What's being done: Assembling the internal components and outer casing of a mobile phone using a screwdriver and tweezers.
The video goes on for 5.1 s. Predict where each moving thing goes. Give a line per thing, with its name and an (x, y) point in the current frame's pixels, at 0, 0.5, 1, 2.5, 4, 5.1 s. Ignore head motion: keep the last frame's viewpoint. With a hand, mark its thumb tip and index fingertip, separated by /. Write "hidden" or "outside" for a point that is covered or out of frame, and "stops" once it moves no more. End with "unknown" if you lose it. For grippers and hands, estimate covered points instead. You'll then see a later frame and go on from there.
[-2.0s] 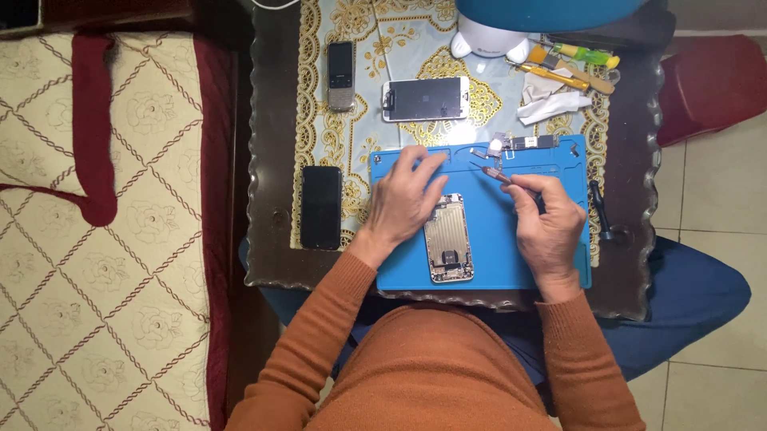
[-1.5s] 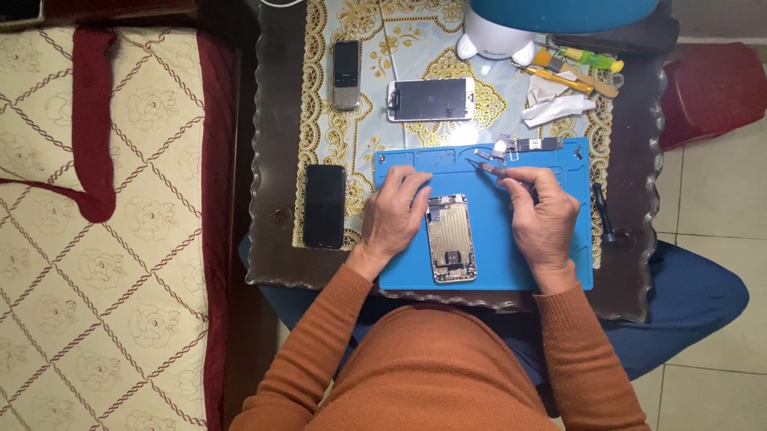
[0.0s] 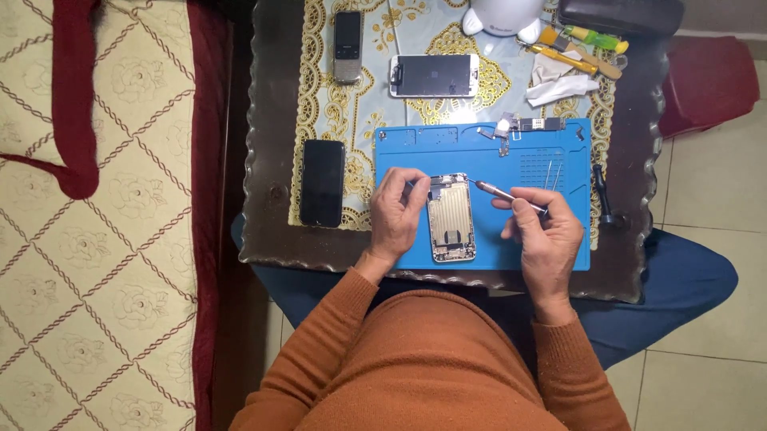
slim metal precision screwdriver: (506, 198) (490, 198) (484, 200) (479, 205) (478, 185) (468, 180)
left hand: (425, 179)/(427, 180) (434, 182)/(439, 178) (436, 183)/(441, 183) (432, 183)/(439, 191) (435, 206)/(445, 191) (438, 206)/(445, 185)
right hand: (515, 200)/(512, 193) (501, 201)/(496, 194) (495, 206)/(491, 198) (491, 210)/(487, 201) (484, 184)/(484, 184) (470, 180)/(475, 180)

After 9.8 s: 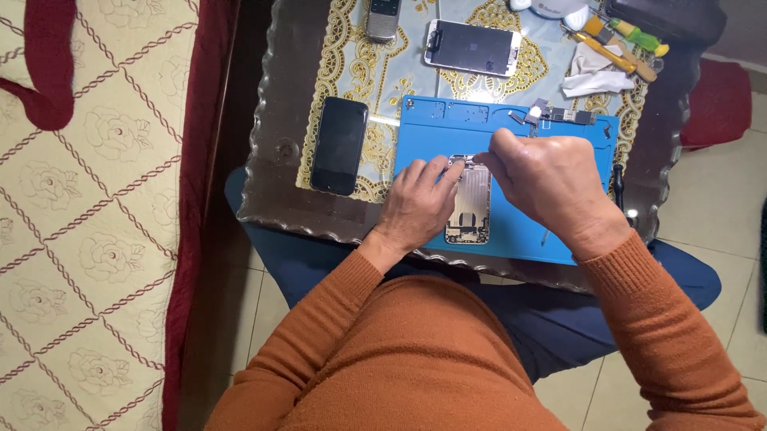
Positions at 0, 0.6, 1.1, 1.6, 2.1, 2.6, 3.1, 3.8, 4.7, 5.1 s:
slim metal precision screwdriver: (484, 158) (486, 157) (488, 155) (488, 154) (488, 151) (483, 155) (481, 154) (504, 153) (496, 158) (491, 158)
right hand: (494, 150)/(502, 157) (496, 153)/(499, 151) (493, 153)/(500, 150) (485, 155)/(494, 143) (492, 153)/(504, 143) (496, 143)/(506, 145) (495, 139)/(502, 144) (506, 154)/(513, 151) (503, 159)/(503, 156) (497, 154)/(497, 158)

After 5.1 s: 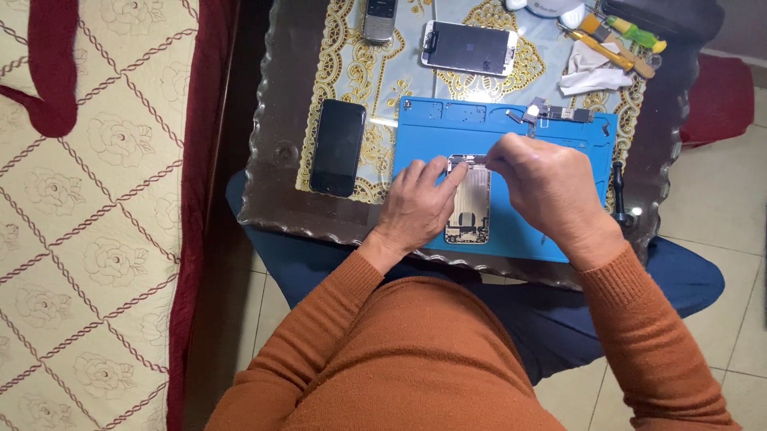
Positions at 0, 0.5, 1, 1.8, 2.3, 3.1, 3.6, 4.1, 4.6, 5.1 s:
slim metal precision screwdriver: (489, 160) (478, 155) (482, 155) (478, 155) (526, 163) (509, 164) (497, 160) (491, 156) (564, 167) (577, 214)
left hand: (453, 186)/(467, 163) (451, 184)/(462, 167) (451, 182)/(462, 165) (450, 185)/(462, 167) (444, 187)/(466, 165) (444, 187)/(466, 161) (445, 185)/(465, 155) (448, 185)/(456, 151) (451, 182)/(455, 146) (453, 185)/(461, 151)
right hand: (495, 157)/(495, 160) (491, 145)/(502, 158) (493, 150)/(507, 151) (495, 141)/(501, 150) (528, 164)/(530, 163) (506, 166)/(510, 164) (503, 158)/(505, 163) (503, 142)/(526, 156) (569, 167)/(572, 177) (578, 220)/(574, 212)

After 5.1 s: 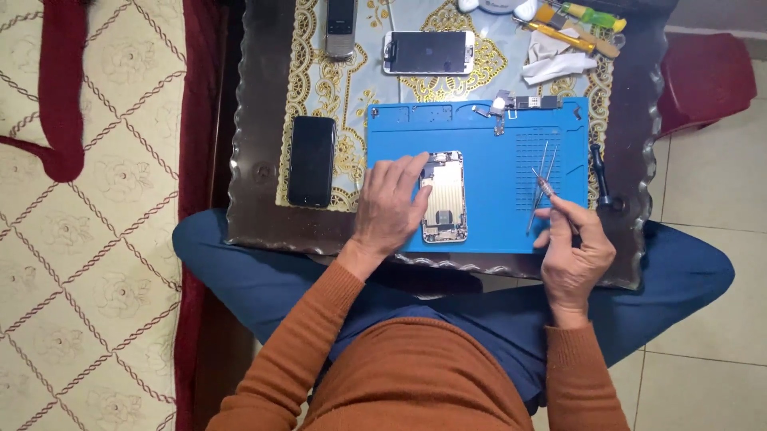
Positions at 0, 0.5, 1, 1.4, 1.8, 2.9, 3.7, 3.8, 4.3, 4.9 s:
slim metal precision screwdriver: (554, 199) (544, 196) (540, 195) (538, 191) (541, 193) (541, 196) (487, 121) (479, 123) (472, 124) (485, 129)
left hand: (429, 185)/(430, 151) (445, 169)/(442, 150) (451, 149)/(451, 152) (444, 155)/(443, 148) (412, 162)/(413, 144) (408, 139)/(424, 116) stops
right hand: (555, 205)/(549, 198) (548, 206)/(544, 198) (544, 205)/(539, 198) (544, 209)/(545, 197) (545, 209)/(549, 198) (544, 208)/(550, 195) (496, 123)/(492, 116) (486, 126)/(482, 120) (480, 127)/(475, 122) (496, 128)/(492, 125)

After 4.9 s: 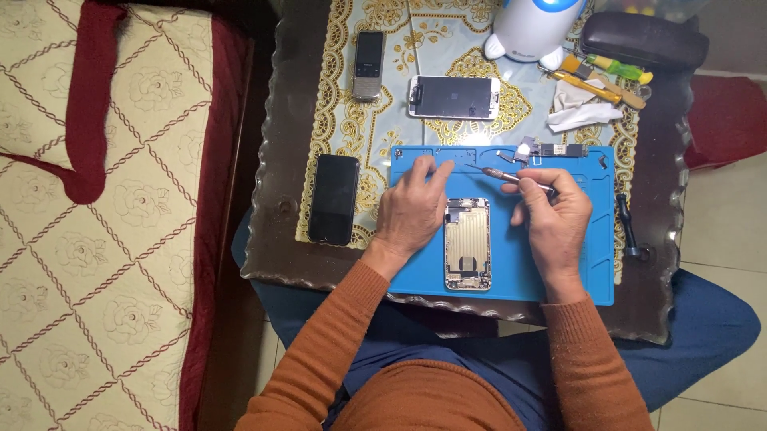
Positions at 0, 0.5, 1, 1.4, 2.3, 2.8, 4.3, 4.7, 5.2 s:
slim metal precision screwdriver: (512, 180) (520, 180) (516, 182) (515, 182) (511, 187) (511, 192) (520, 195) (522, 206) (515, 207)
left hand: (435, 183)/(449, 165) (442, 173)/(447, 174) (454, 172)/(459, 175) (457, 174)/(464, 177) (455, 174)/(459, 181) (451, 172)/(459, 181) (449, 179)/(453, 179) (451, 185)/(452, 186) (476, 202)/(475, 194)
right hand: (523, 180)/(519, 176) (544, 174)/(535, 179) (545, 171)/(535, 179) (541, 171)/(530, 180) (534, 178)/(522, 186) (533, 188)/(522, 192) (533, 191)/(535, 194) (529, 208)/(529, 201) (517, 203)/(520, 205)

